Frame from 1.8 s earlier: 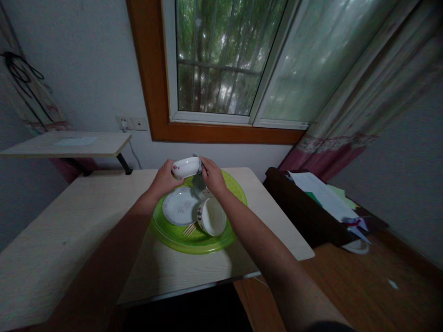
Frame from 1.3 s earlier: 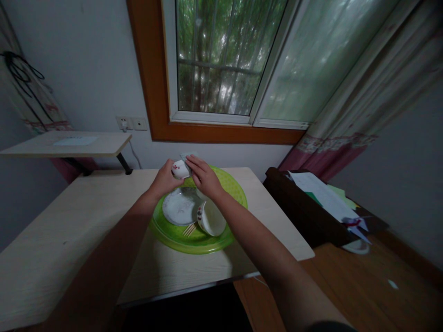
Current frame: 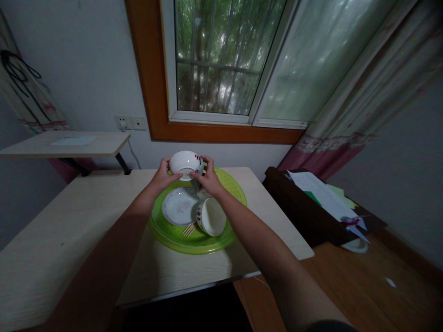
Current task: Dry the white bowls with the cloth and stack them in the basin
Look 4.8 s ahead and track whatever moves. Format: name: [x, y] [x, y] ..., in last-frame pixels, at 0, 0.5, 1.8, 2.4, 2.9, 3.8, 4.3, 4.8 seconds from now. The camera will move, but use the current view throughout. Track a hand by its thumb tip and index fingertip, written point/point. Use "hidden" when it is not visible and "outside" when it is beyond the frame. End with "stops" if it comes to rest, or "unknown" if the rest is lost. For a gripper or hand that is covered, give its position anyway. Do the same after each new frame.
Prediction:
grey-green cloth: [199, 174] [200, 168] [185, 168] [200, 169] [189, 167] [199, 167] [193, 168] [194, 165]
right hand: [191, 173]/[201, 158] [192, 172]/[196, 157] [184, 183]/[179, 162] [203, 162]/[194, 156] [185, 177]/[183, 158] [190, 174]/[196, 155] [191, 179]/[189, 157] [196, 171]/[190, 156]

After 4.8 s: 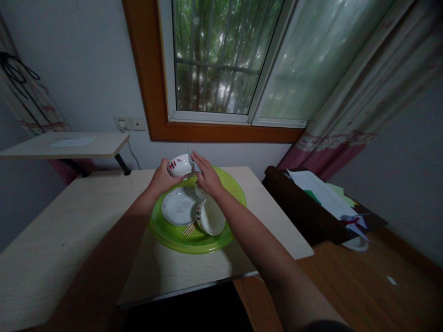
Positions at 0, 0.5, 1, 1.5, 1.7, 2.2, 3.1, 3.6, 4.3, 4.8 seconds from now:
grey-green cloth: [193, 165] [190, 166] [195, 163] [201, 167] [199, 167] [194, 165] [192, 166] [197, 166] [203, 168] [201, 169]
left hand: [185, 177]/[173, 167] [184, 177]/[173, 167] [184, 176]/[172, 166] [181, 172]/[171, 162] [183, 177]/[173, 161] [185, 176]/[174, 164] [181, 173]/[171, 166] [179, 169]/[171, 165] [179, 171]/[174, 154] [176, 170]/[174, 155]

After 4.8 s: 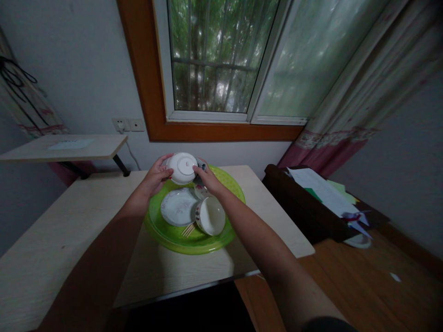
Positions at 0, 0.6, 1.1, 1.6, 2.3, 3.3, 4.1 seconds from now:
white bowl with red pattern: [182, 168] [177, 168] [171, 174] [168, 177] [169, 175] [167, 177] [170, 183]
grey-green cloth: [200, 169] [196, 173] [192, 173] [177, 171] [179, 174] [173, 177] [172, 173]
left hand: [175, 171]/[172, 155] [167, 164]/[162, 152] [164, 160]/[159, 160] [164, 162]/[160, 163] [161, 162]/[158, 162] [164, 162]/[160, 163] [170, 164]/[167, 163]
right hand: [194, 167]/[193, 158] [192, 166]/[188, 162] [190, 171]/[184, 167] [183, 185]/[171, 173] [180, 184]/[175, 176] [178, 188]/[169, 176] [180, 185]/[170, 174]

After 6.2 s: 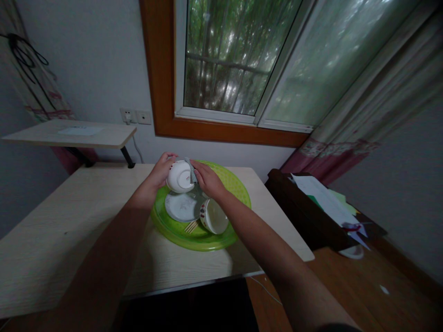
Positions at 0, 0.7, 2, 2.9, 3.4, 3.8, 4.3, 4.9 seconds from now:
white bowl with red pattern: [180, 176] [178, 174] [187, 170] [188, 160] [190, 167] [184, 164] [183, 159] [182, 158]
grey-green cloth: [192, 173] [188, 171] [198, 166] [204, 166] [203, 165] [192, 165] [200, 161] [199, 163]
left hand: [177, 158]/[176, 156] [174, 156]/[173, 155] [191, 175]/[186, 159] [185, 166]/[176, 158] [189, 173]/[183, 157] [188, 171]/[178, 158] [184, 165]/[173, 155] [182, 163]/[172, 154]
right hand: [195, 172]/[188, 163] [189, 176]/[184, 163] [196, 173]/[194, 156] [193, 170]/[203, 152] [196, 172]/[198, 154] [194, 173]/[189, 159] [199, 168]/[196, 154] [198, 168]/[195, 154]

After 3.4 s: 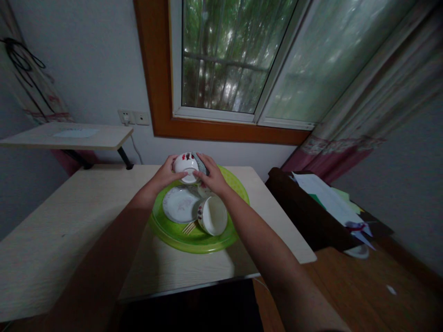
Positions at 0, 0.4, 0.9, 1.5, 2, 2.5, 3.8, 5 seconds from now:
white bowl with red pattern: [188, 167] [183, 164] [181, 160] [180, 158] [184, 162] [187, 168] [182, 163] [187, 162]
grey-green cloth: [201, 165] [189, 165] [198, 161] [197, 163] [201, 165] [199, 165] [194, 166] [202, 168]
left hand: [187, 174]/[181, 158] [186, 171]/[177, 159] [182, 166]/[171, 155] [180, 164]/[170, 155] [184, 168]/[178, 159] [187, 171]/[183, 157] [182, 166]/[174, 159] [184, 164]/[180, 159]
right hand: [194, 172]/[195, 153] [192, 174]/[187, 159] [197, 168]/[193, 154] [195, 168]/[193, 154] [193, 170]/[199, 151] [195, 170]/[195, 154] [194, 169]/[194, 153] [195, 167]/[202, 153]

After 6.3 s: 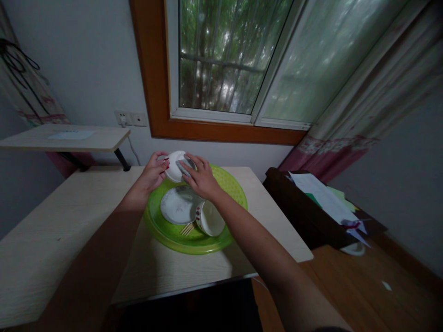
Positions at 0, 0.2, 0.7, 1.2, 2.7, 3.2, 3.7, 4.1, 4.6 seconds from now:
grey-green cloth: [188, 166] [190, 166] [191, 168] [182, 170] [186, 176] [184, 176] [185, 179] [187, 192] [187, 191]
right hand: [184, 177]/[179, 163] [189, 172]/[187, 159] [190, 171]/[188, 160] [185, 179]/[178, 166] [186, 179]/[179, 171] [179, 184]/[170, 173] [180, 184]/[172, 173] stops

